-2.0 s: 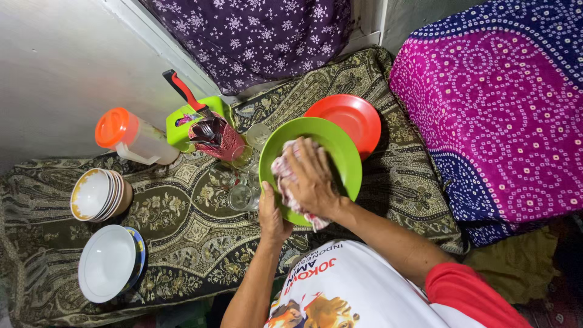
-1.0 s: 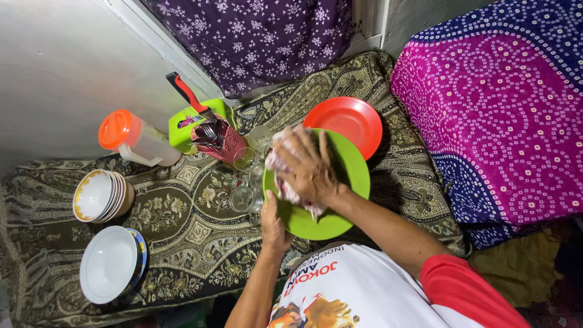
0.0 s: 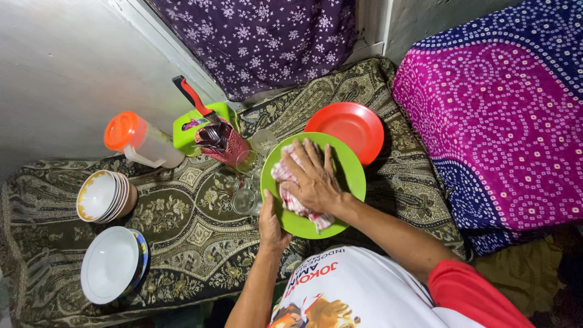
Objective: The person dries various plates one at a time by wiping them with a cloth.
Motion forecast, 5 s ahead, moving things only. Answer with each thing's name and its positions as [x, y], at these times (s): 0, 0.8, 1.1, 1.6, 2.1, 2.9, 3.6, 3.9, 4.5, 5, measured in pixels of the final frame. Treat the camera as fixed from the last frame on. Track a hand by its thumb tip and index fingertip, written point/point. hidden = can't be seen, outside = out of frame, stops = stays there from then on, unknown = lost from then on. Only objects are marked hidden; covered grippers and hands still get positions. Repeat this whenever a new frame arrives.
green plastic plate: [313, 186] [307, 173] [298, 177] [305, 177] [304, 179] [310, 171] [320, 167] [312, 168] [314, 171] [320, 167]
red and white checkered cloth: [301, 184] [318, 183] [323, 186] [330, 187] [324, 177] [308, 177] [297, 178] [332, 199] [284, 163] [298, 180]
left hand: [265, 189]/[283, 181] [294, 192]/[276, 167] [341, 205]/[330, 171] [345, 204]/[336, 170] [337, 193]/[332, 160] [325, 186]/[312, 159] [316, 189]/[303, 161] [347, 216]/[341, 182] [303, 173]/[290, 148] [318, 196]/[311, 167]
right hand: [285, 179]/[288, 145] [358, 149]/[336, 145] [353, 152]/[333, 149] [355, 156]/[337, 160] [355, 158]/[336, 155] [359, 159]/[341, 166] [369, 156]/[351, 158] [366, 154]/[348, 160] [363, 158]/[345, 161] [373, 153]/[355, 154]

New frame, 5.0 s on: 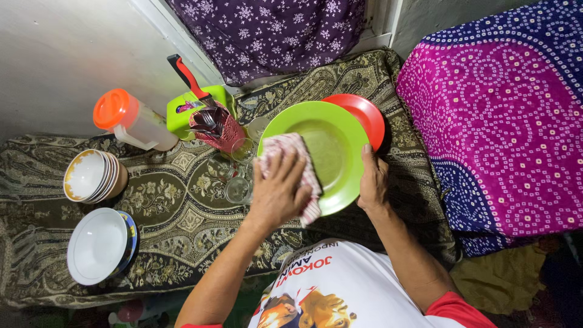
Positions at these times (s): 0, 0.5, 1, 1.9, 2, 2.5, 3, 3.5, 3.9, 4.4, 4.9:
green plastic plate: [314, 159] [317, 157] [310, 157] [322, 156] [315, 155] [314, 169] [325, 181] [307, 174] [289, 165] [308, 172] [298, 168]
red and white checkered cloth: [291, 173] [290, 177] [321, 189] [292, 161] [292, 161] [292, 161] [296, 153] [318, 146] [316, 170] [281, 166] [297, 167]
left hand: [311, 189]/[305, 159] [304, 189]/[297, 159] [341, 207]/[336, 174] [259, 163]/[234, 141] [251, 167]/[260, 156] [263, 175]/[280, 163] [274, 184]/[292, 174] [265, 187]/[279, 173] [246, 181]/[257, 166] [260, 182]/[276, 171] [253, 181]/[268, 167]
right hand: [369, 146]/[351, 146] [372, 144]/[353, 145] [367, 144]/[350, 143] [377, 144]/[360, 145] [374, 144]/[357, 145] [314, 165]/[323, 138] [285, 174]/[274, 157] [301, 157]/[304, 130] [305, 183]/[306, 158] [275, 178]/[274, 149] [289, 172]/[290, 145]

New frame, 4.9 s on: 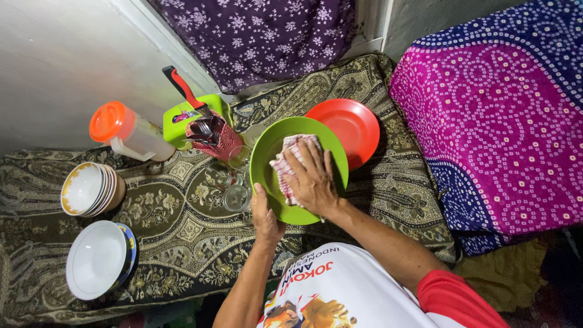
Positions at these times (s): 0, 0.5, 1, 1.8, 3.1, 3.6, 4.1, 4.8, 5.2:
green plastic plate: [299, 170] [286, 170] [283, 160] [309, 178] [298, 171] [316, 179] [323, 187] [292, 169] [318, 184]
red and white checkered cloth: [298, 169] [309, 177] [299, 175] [319, 157] [329, 165] [306, 175] [296, 180] [327, 176] [304, 163]
left hand: [254, 184]/[269, 170] [238, 185]/[251, 170] [240, 179]/[254, 165] [269, 194]/[279, 180] [259, 184]/[271, 171] [270, 191]/[287, 178] [272, 190]/[291, 184] [250, 188]/[264, 175] [269, 189]/[285, 180]
right hand: [290, 174]/[290, 148] [302, 194]/[292, 174] [294, 183]/[293, 158] [306, 151]/[317, 112] [308, 158]/[327, 122] [287, 171]/[296, 136] [278, 186]/[276, 154] [311, 172]/[321, 143] [286, 154]/[298, 123]

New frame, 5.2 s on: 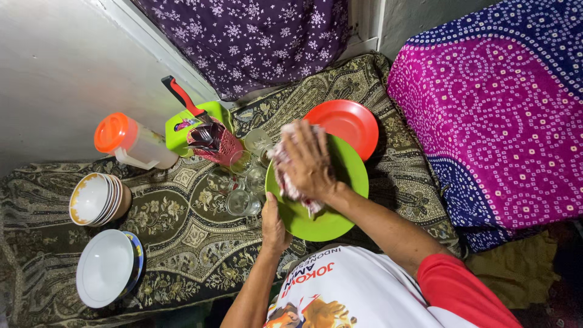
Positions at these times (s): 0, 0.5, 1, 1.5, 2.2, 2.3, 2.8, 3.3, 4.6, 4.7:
green plastic plate: [317, 187] [290, 174] [295, 174] [297, 173] [285, 173] [298, 175] [293, 176] [304, 181] [318, 179] [314, 178]
red and white checkered cloth: [299, 167] [315, 170] [320, 176] [305, 172] [315, 192] [316, 178] [307, 185] [316, 159] [293, 186] [296, 172]
left hand: [268, 194]/[284, 185] [249, 195]/[263, 180] [254, 195]/[267, 179] [254, 190]/[270, 177] [241, 190]/[258, 176] [253, 190]/[270, 180] [245, 189]/[265, 177] [266, 199]/[279, 185] [265, 190]/[284, 174] [264, 191]/[283, 175]
right hand: [283, 158]/[294, 127] [299, 163]/[315, 131] [311, 168]/[312, 153] [290, 174]/[285, 154] [301, 193]/[293, 179] [311, 172]/[304, 160] [300, 200]/[286, 191] [303, 153]/[308, 121] [275, 187]/[278, 151] [276, 170]/[284, 134]

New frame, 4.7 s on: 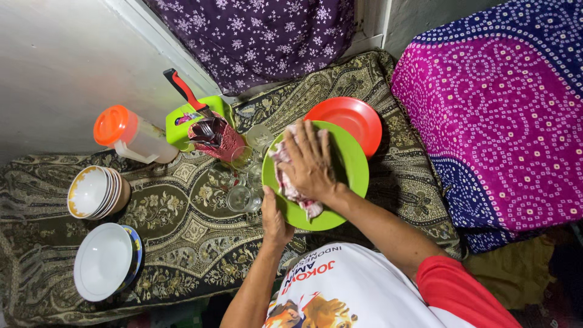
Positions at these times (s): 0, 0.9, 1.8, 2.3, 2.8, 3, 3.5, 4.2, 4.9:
green plastic plate: [315, 175] [292, 170] [295, 166] [306, 162] [301, 164] [295, 168] [301, 164] [313, 155] [308, 161]
red and white checkered cloth: [297, 169] [310, 172] [318, 173] [280, 166] [323, 181] [323, 163] [322, 172] [284, 193] [308, 177]
left hand: [265, 188]/[284, 172] [320, 188]/[306, 158] [342, 187]/[333, 154] [300, 171]/[285, 143] [346, 192]/[336, 159] [347, 171]/[339, 140] [343, 184]/[338, 153] [306, 195]/[293, 168] [304, 180]/[291, 151]
right hand: [277, 167]/[285, 131] [342, 142]/[323, 140] [346, 144]/[327, 145] [355, 143]/[338, 141] [353, 145]/[333, 145] [352, 145]/[335, 145] [360, 143]/[336, 144] [364, 140]/[349, 137] [361, 141]/[345, 140]

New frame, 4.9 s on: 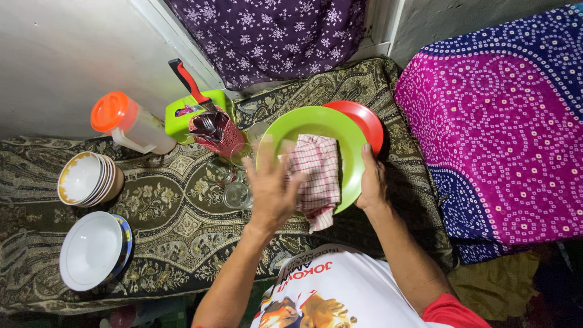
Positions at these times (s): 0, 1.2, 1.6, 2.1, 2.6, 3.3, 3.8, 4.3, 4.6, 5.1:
green plastic plate: [312, 161] [308, 170] [313, 175] [306, 170] [309, 167] [304, 165] [316, 176] [305, 165] [306, 166] [287, 164]
red and white checkered cloth: [312, 177] [322, 172] [336, 160] [288, 201] [288, 183] [293, 197] [289, 185] [287, 182] [306, 151] [315, 160]
left hand: [308, 180]/[298, 149] [265, 178]/[280, 166] [268, 181]/[284, 168] [242, 173]/[280, 164] [253, 173]/[281, 163] [249, 171]/[276, 162] [263, 172]/[284, 162] [261, 172]/[278, 161] [264, 176]/[277, 163] [246, 179]/[256, 166]
right hand: [367, 146]/[350, 144] [311, 175]/[312, 150] [322, 157]/[328, 132] [281, 219]/[269, 193] [282, 187]/[279, 163] [284, 216]/[271, 193] [282, 200]/[275, 172] [280, 184]/[282, 158] [289, 149]/[298, 122] [300, 176]/[296, 152]

